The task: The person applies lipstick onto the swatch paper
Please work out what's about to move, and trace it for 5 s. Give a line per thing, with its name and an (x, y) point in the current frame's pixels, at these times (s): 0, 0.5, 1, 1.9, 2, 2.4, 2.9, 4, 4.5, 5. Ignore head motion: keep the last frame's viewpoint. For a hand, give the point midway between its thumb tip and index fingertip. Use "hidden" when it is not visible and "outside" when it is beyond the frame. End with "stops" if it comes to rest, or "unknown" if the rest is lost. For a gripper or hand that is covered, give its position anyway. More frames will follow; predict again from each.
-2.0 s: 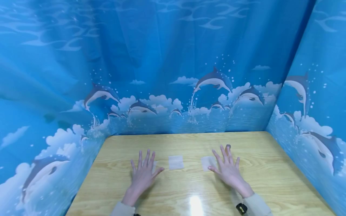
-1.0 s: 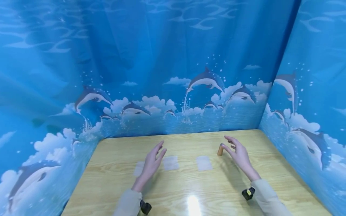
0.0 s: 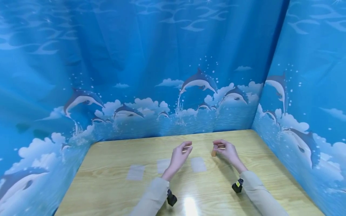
gold lipstick tube: (214, 154) (213, 154) (214, 153) (211, 152) (210, 152) (207, 152) (205, 153) (193, 157) (187, 159) (179, 163)
gold lipstick cap: (215, 148) (216, 148) (217, 148) (217, 146) (218, 146) (219, 148) (219, 151) (210, 155) (203, 157) (196, 161)
left hand: (192, 144) (204, 148) (208, 150) (214, 152) (214, 152) (212, 151) (209, 153) (199, 155) (193, 158) (185, 161)
right hand: (214, 146) (214, 146) (216, 145) (217, 145) (217, 145) (217, 147) (213, 151) (202, 154) (196, 157) (189, 161)

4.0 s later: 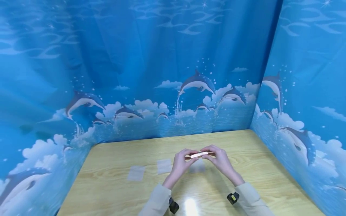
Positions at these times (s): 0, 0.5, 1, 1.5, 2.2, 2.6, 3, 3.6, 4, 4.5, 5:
gold lipstick tube: (192, 157) (186, 158) (179, 162) (172, 167) (170, 171) (170, 171) (166, 169) (164, 169) stops
gold lipstick cap: (208, 154) (202, 156) (195, 159) (189, 166) (186, 169) (186, 170) (191, 165) (194, 161) (199, 158) (209, 153) (219, 154)
left hand: (198, 155) (192, 157) (184, 160) (178, 167) (176, 171) (176, 170) (171, 169) (169, 169) stops
right hand: (201, 154) (195, 156) (188, 160) (181, 167) (179, 170) (179, 170) (185, 166) (190, 160) (195, 158) (207, 154) (216, 153)

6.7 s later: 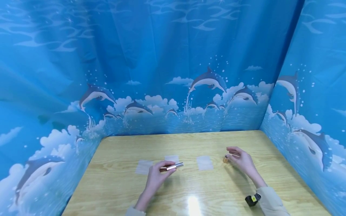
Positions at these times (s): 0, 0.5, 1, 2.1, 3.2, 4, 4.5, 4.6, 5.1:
gold lipstick tube: (171, 167) (172, 166) (175, 164) (184, 163) stops
left hand: (175, 167) (176, 166) (178, 164) (184, 164) (186, 167) stops
right hand: (227, 152) (220, 149) (201, 156) (187, 159) (183, 161) stops

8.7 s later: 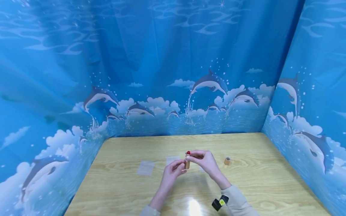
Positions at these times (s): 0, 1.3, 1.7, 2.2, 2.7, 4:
gold lipstick tube: (188, 161) (186, 159) (184, 158) (184, 158) (182, 158) (148, 157)
left hand: (185, 163) (186, 164) (184, 163) (184, 162) (182, 162) (147, 157)
right hand: (187, 156) (185, 156) (185, 158) (185, 159) (183, 158) (165, 163)

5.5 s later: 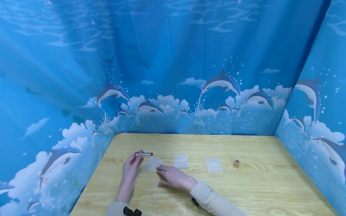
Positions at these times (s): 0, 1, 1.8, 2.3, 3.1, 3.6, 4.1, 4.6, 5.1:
gold lipstick tube: (143, 154) (149, 153) (153, 157) (155, 160) (155, 160) (154, 160) (152, 160) (151, 160) (150, 160)
left hand: (140, 152) (147, 148) (153, 151) (155, 154) (155, 154) (153, 154) (152, 155) (151, 154) (149, 154)

